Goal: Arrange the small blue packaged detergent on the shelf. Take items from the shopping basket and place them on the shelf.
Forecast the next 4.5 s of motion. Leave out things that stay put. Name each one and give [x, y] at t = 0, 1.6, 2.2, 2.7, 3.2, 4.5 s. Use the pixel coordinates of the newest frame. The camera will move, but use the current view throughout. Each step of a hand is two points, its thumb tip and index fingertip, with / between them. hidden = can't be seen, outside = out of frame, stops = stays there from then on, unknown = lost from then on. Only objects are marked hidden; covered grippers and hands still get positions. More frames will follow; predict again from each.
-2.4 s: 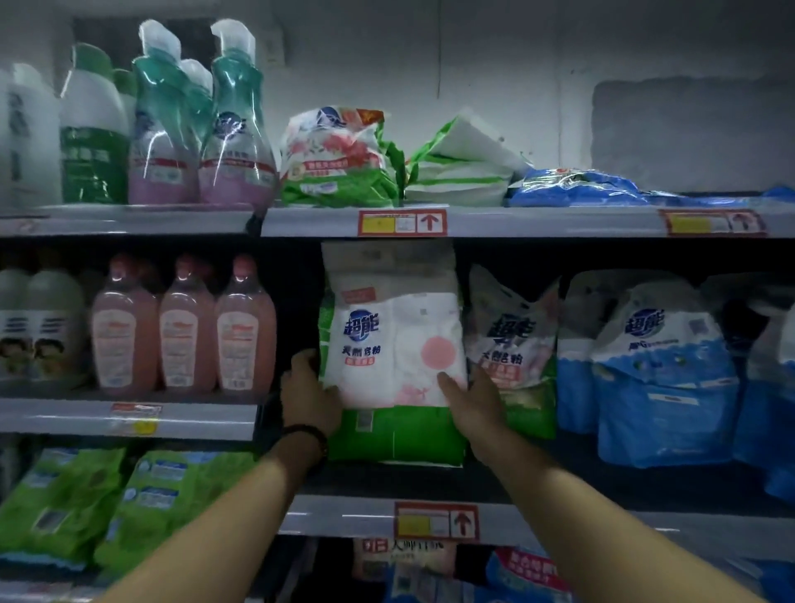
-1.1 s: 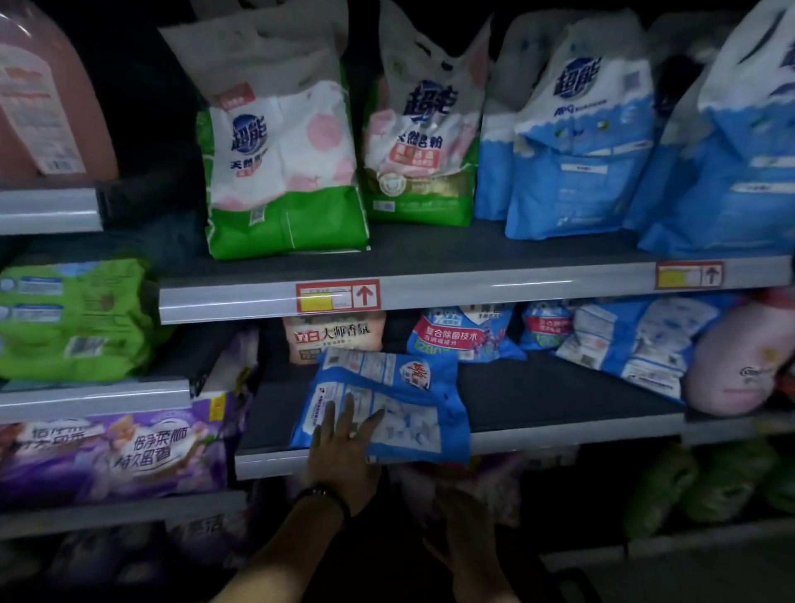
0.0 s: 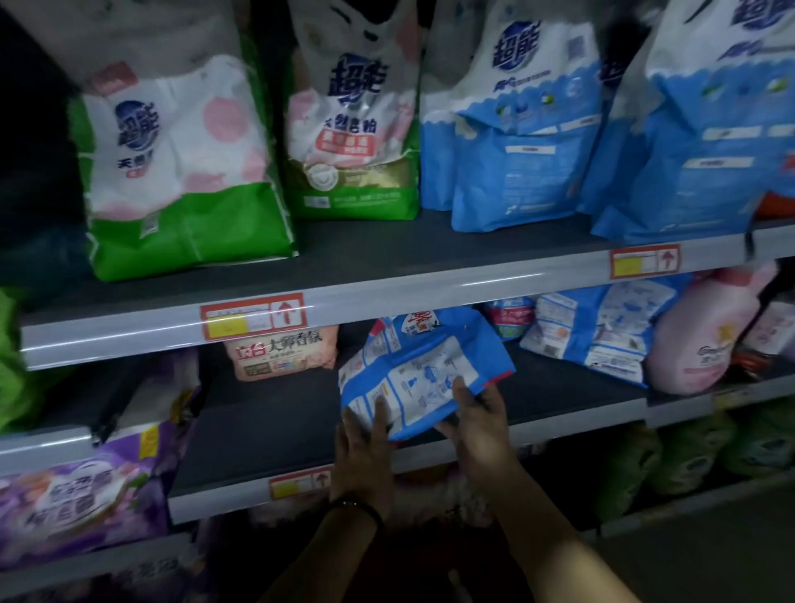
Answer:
small blue detergent packet: [420, 370] [498, 387] stops
white and blue detergent pouch: hidden outside outside outside outside [556, 101]
left hand: [380, 448]/[375, 394] outside outside outside outside [516, 171]/[474, 177]
right hand: [453, 382]/[452, 375] outside outside outside [498, 561]/[505, 598] [577, 258]/[702, 52]

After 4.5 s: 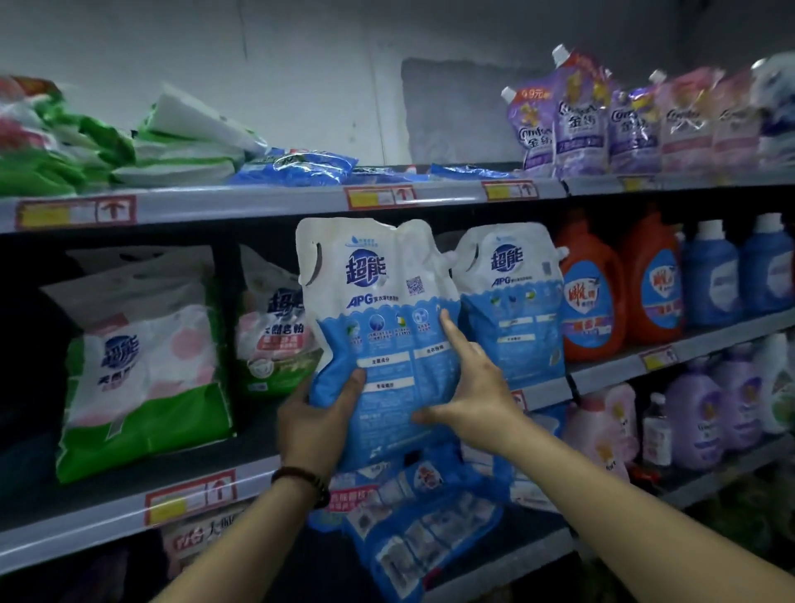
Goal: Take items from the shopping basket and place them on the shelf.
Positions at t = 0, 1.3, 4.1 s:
white and blue detergent pouch: [379, 336] [410, 330] [410, 330]
left hand: [363, 374]/[346, 376] [367, 476]/[363, 458] outside
right hand: [408, 421]/[443, 309] [394, 445]/[389, 428] outside

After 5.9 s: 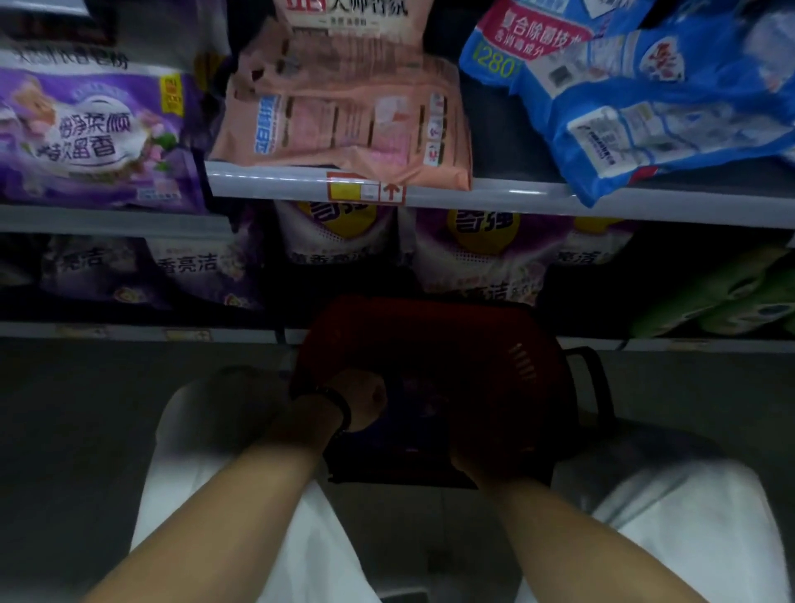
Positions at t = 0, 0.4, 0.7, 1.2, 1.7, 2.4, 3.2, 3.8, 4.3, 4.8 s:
large blue detergent bag: hidden hidden [426, 420] [407, 420] [441, 419] [687, 23] [648, 77] stops
large blue detergent bag: hidden hidden hidden hidden hidden hidden hidden hidden [405, 410] [476, 350]
left hand: [383, 392]/[377, 406] [383, 403]/[369, 406] [428, 379]/[427, 440] [435, 444]/[437, 430] [430, 464]/[460, 443] outside [394, 373]/[393, 383] [395, 386]/[390, 396] [383, 380]/[390, 386] [544, 526]/[507, 428]

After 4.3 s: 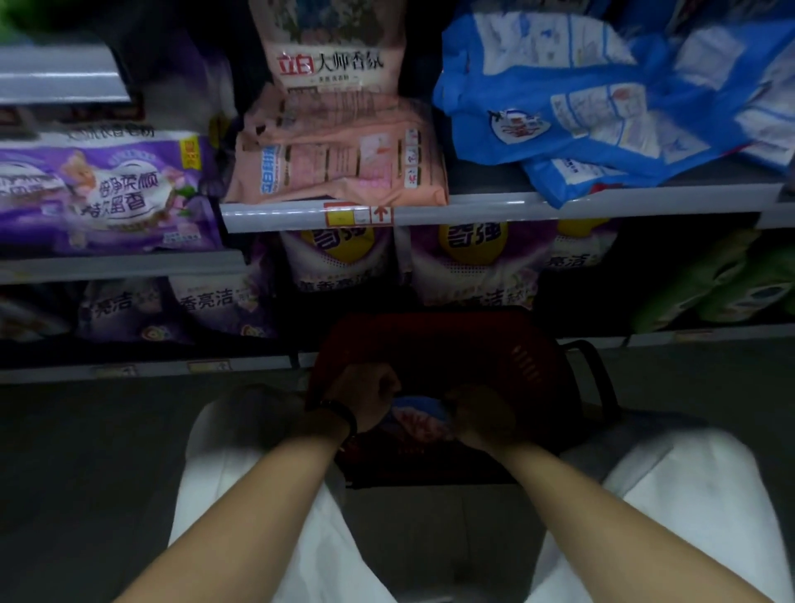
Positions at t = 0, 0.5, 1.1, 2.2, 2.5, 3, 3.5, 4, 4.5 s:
small blue detergent packet: [752, 87] [752, 87] [752, 87] [752, 87] [752, 87] [768, 68] [762, 74] [746, 89] [751, 51]
large blue detergent bag: [416, 420] [478, 358] [485, 277] [485, 74] stops
left hand: [388, 383]/[395, 389] [538, 493]/[500, 410] [514, 364]/[507, 316] [707, 120]/[727, 108] [743, 110]/[751, 106] [733, 80]/[684, 106] [647, 106]/[652, 117] [673, 108]/[701, 119] [733, 97]/[739, 15]
right hand: [443, 407]/[442, 399] [506, 333]/[515, 361] [600, 272]/[611, 268] [664, 166]/[674, 142] [729, 159]/[750, 150] [786, 117]/outside [755, 98]/[785, 121] outside outside

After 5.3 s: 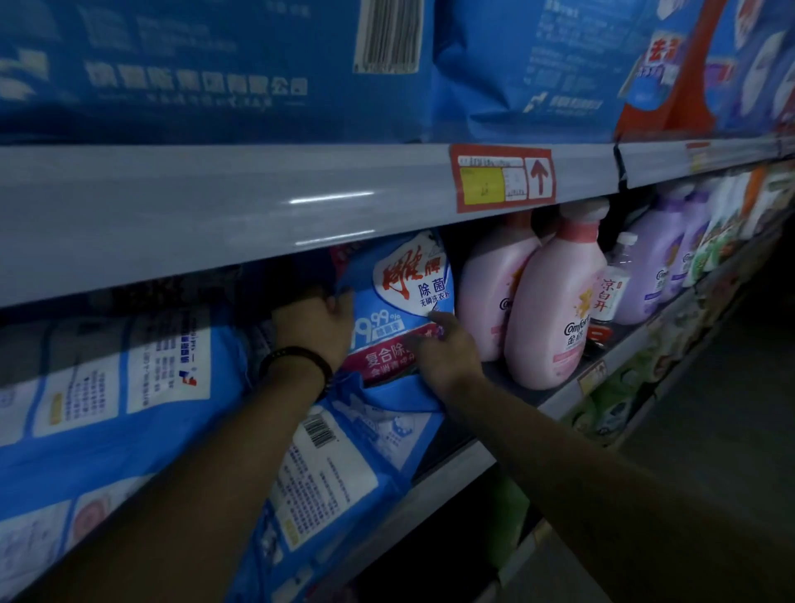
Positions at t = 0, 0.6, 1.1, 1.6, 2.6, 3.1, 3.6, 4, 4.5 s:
small blue detergent packet: [335, 472] [335, 472] [335, 472] [335, 472] [335, 472] [335, 472] outside outside outside
small blue detergent packet: [391, 317] [382, 306] [379, 303] [383, 303] [381, 316] stops
large blue detergent bag: [112, 423] [112, 423] [112, 423] [112, 423] [91, 483] [75, 522] [144, 515] stops
left hand: [353, 286]/[337, 316] [418, 353]/[408, 317] [415, 349]/[392, 313] [412, 347]/[418, 349] outside outside unknown
right hand: [402, 329]/[420, 310] [417, 338]/[403, 331] [408, 335]/[388, 345] [414, 338]/[392, 353] outside/[87, 495] outside/[67, 534] unknown

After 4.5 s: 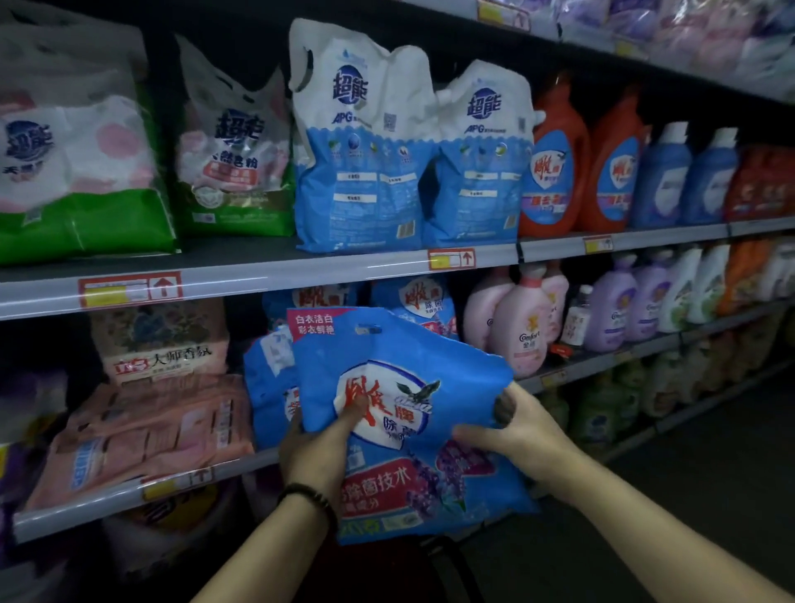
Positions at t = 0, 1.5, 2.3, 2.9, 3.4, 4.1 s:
small blue detergent packet: [404, 423] [505, 361] [474, 329] [422, 320] [426, 320] [420, 312]
left hand: [368, 393]/[349, 395] [415, 373]/[425, 356] [424, 392]/[410, 390] [411, 385]/[422, 365] [417, 373]/[419, 362] [409, 357]/[418, 350]
right hand: [448, 431]/[459, 391] [532, 377]/[536, 377] [498, 327]/[501, 333] [447, 317]/[448, 319] [446, 341]/[468, 328] [429, 364]/[422, 360]

